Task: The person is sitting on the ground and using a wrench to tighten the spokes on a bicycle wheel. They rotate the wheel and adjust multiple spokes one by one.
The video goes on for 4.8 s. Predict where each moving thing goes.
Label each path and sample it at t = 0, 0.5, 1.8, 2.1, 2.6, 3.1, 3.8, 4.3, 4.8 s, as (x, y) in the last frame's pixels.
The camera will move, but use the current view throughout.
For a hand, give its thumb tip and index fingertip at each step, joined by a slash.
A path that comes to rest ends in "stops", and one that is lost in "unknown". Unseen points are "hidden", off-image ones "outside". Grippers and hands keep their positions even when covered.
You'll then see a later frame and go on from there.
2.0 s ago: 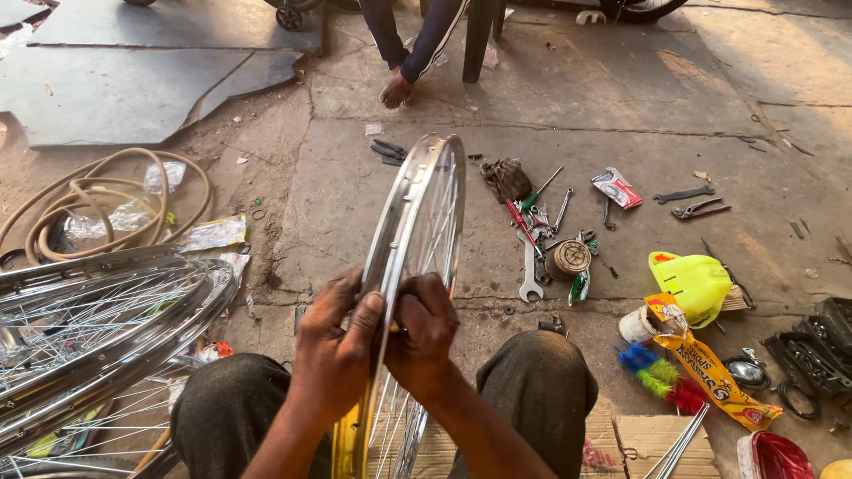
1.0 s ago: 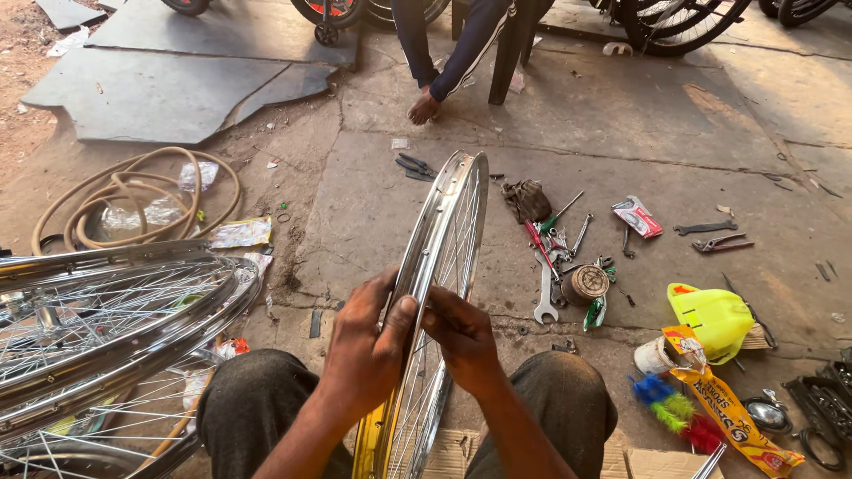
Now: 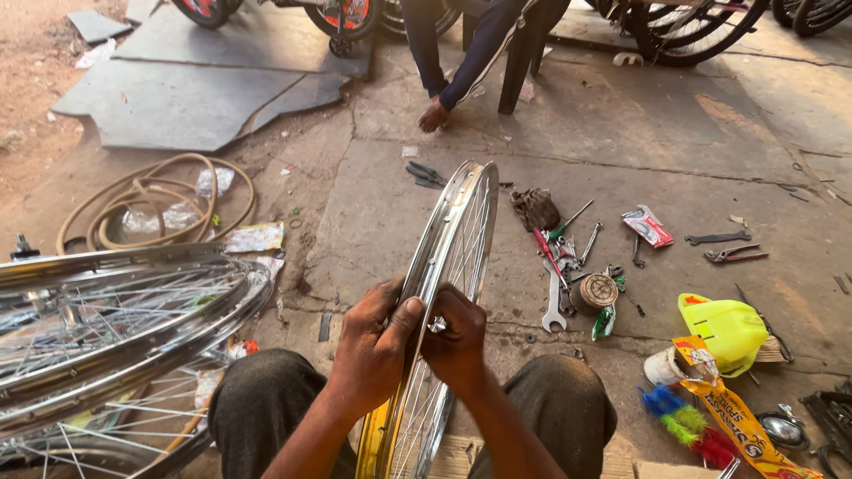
small metal spoke wrench: (437, 325) (454, 337) (440, 340) (438, 347) hidden hidden hidden hidden (443, 334)
left hand: (413, 302)/(416, 281) (403, 364)/(408, 333) (413, 317)/(420, 297) (410, 316)/(418, 300) (415, 319)/(420, 301) (412, 336)/(420, 298) (417, 303)/(420, 280) (413, 308)/(418, 283) (421, 310)/(429, 291)
right hand: (408, 312)/(424, 315) (433, 333)/(439, 328) (405, 327)/(421, 321) (416, 355)/(415, 340) (405, 341)/(403, 331) (453, 304)/(455, 295) (442, 325)/(436, 315) (433, 303)/(414, 297) (413, 319)/(421, 311)

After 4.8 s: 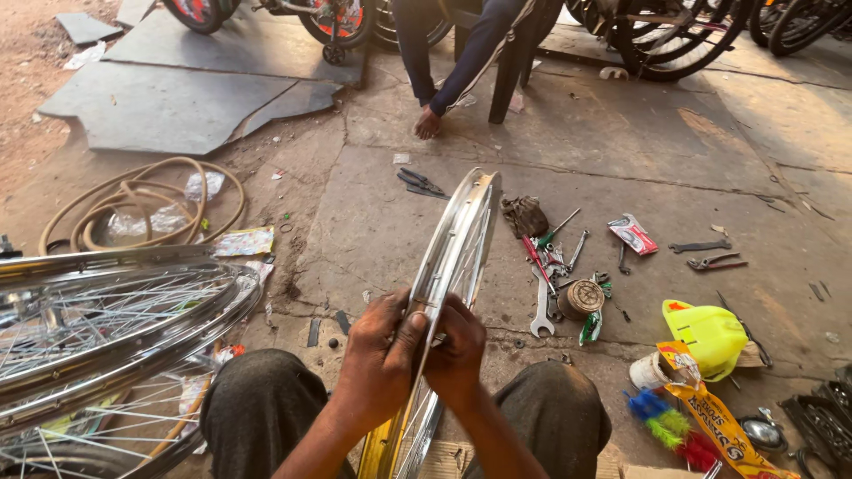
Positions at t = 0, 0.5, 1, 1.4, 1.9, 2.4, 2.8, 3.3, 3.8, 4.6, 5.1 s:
left hand: (417, 315)/(425, 297) (392, 356)/(404, 339) (402, 343)/(403, 309) (415, 310)/(419, 288) (411, 310)/(417, 290) (409, 336)/(415, 309) (413, 332)/(418, 306) (396, 356)/(407, 330) (393, 386)/(398, 343) (408, 312)/(414, 288) (414, 317)/(421, 297)
right hand: (409, 325)/(416, 317) (428, 331)/(438, 325) (434, 322)/(419, 311) (409, 342)/(417, 321) (424, 336)/(420, 325) (425, 357)/(409, 331) (405, 361)/(409, 332) (432, 352)/(435, 341) (430, 342)/(428, 329) (418, 347)/(411, 313) (404, 325)/(420, 319)

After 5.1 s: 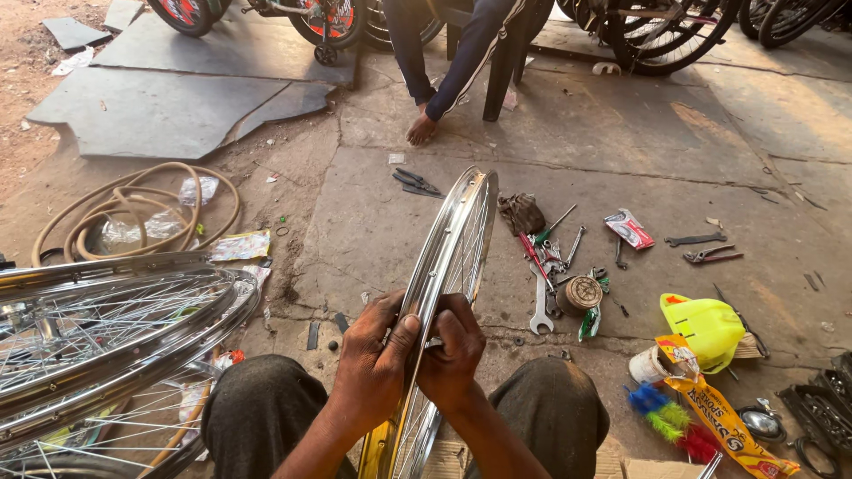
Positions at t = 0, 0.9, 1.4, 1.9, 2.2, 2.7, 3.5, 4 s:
small metal spoke wrench: (434, 342) (448, 328) (448, 343) (449, 358) (432, 344) (437, 337) (445, 327) (441, 355)
left hand: (411, 318)/(418, 297) (379, 335)/(399, 314) (414, 312)/(424, 293) (426, 332)/(430, 302) (408, 328)/(415, 304) (397, 358)/(403, 332) (422, 301)/(429, 283) (407, 339)/(410, 309)
right hand: (402, 327)/(418, 320) (450, 305)/(441, 293) (433, 340)/(423, 321) (436, 330)/(426, 335) (439, 342)/(425, 335) (443, 323)/(434, 320) (417, 319)/(424, 306) (415, 369)/(418, 350)

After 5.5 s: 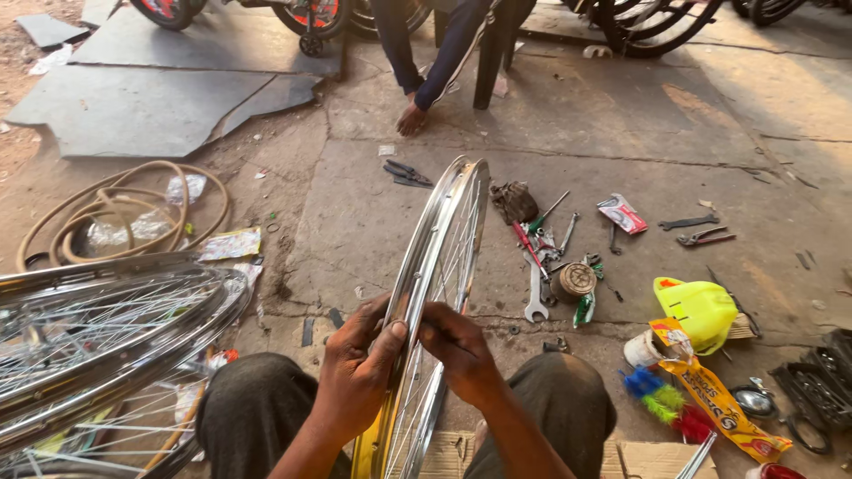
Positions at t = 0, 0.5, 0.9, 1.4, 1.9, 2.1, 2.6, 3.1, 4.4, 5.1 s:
chrome spoked bicycle wheel: (426, 317) (438, 311) (432, 302) (449, 296) (437, 300) (444, 297) (445, 289) (448, 299) (422, 316) (427, 315)
small metal spoke wrench: hidden hidden hidden (441, 338) (442, 298) (432, 319) (432, 323) (432, 328) (433, 326) (443, 321)
left hand: (401, 327)/(404, 300) (409, 329)/(413, 301) (398, 321)/(398, 299) (408, 324)/(407, 298) (400, 286)/(404, 274) (396, 315)/(396, 289) (395, 310)/(388, 282) (399, 316)/(395, 288) (401, 302)/(408, 285) (389, 352)/(394, 315)
right hand: (421, 333)/(408, 322) (403, 331)/(425, 335) (424, 323)/(411, 316) (414, 321)/(429, 316) (432, 315)/(435, 311) (416, 324)/(422, 316) (413, 324)/(402, 302) (400, 330)/(412, 313) (405, 319)/(415, 309) (427, 323)/(429, 313)

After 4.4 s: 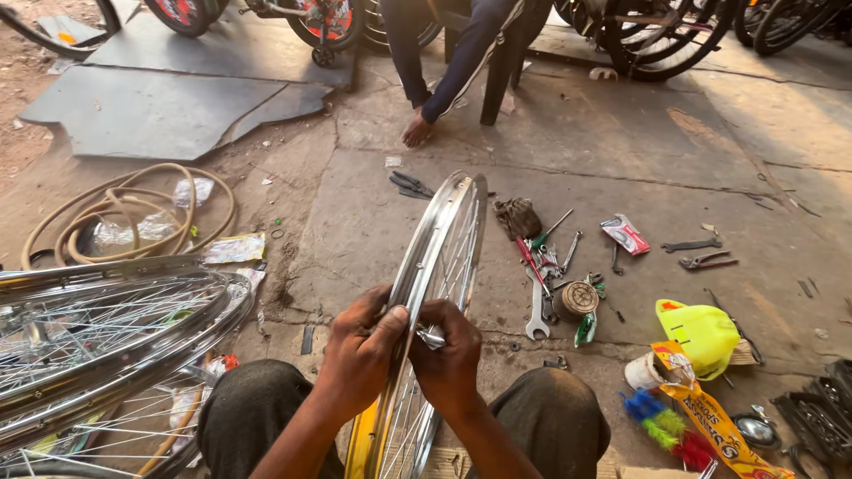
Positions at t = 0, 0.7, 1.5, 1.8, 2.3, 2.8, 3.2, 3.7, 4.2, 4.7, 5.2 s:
left hand: (399, 310)/(407, 293) (385, 360)/(392, 323) (412, 313)/(425, 289) (399, 325)/(405, 302) (388, 329)/(400, 317) (387, 350)/(389, 317) (402, 315)/(406, 288) (397, 276)/(402, 278) (381, 327)/(388, 308) (389, 333)/(394, 307) (406, 275)/(413, 261)
right hand: (402, 328)/(413, 318) (424, 333)/(426, 322) (439, 322)/(431, 304) (407, 330)/(416, 321) (418, 338)/(418, 331) (427, 335)/(418, 316) (401, 347)/(408, 327) (410, 333)/(410, 324) (407, 329)/(394, 318) (393, 342)/(396, 323) (419, 335)/(424, 325)

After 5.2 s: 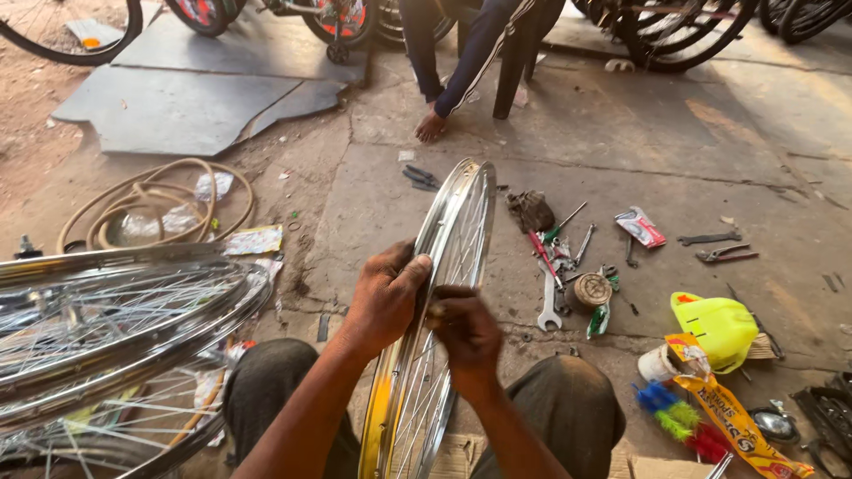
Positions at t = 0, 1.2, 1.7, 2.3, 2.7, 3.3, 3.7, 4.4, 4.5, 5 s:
chrome spoked bicycle wheel: (429, 319) (432, 320) (432, 322) (433, 313) (426, 321) (431, 320) (434, 323) (435, 320) (434, 320) (458, 317)
small metal spoke wrench: hidden hidden hidden (432, 330) (438, 311) (437, 343) (438, 349) (447, 331) (448, 329) (495, 311)
left hand: (422, 259)/(429, 246) (422, 265)/(427, 265) (405, 322)/(410, 297) (406, 318)/(405, 288) (412, 273)/(417, 276) (405, 329)/(410, 302) (410, 332)/(418, 306) (425, 275)/(428, 267) (428, 277)/(434, 284) (456, 342)/(462, 333)
right hand: (435, 318)/(440, 308) (430, 336)/(425, 324) (425, 328)/(418, 315) (410, 316)/(420, 312) (435, 321)/(441, 313) (413, 340)/(416, 327) (405, 335)/(425, 336) (444, 343)/(445, 328) (464, 317)/(467, 309) (488, 329)/(489, 317)

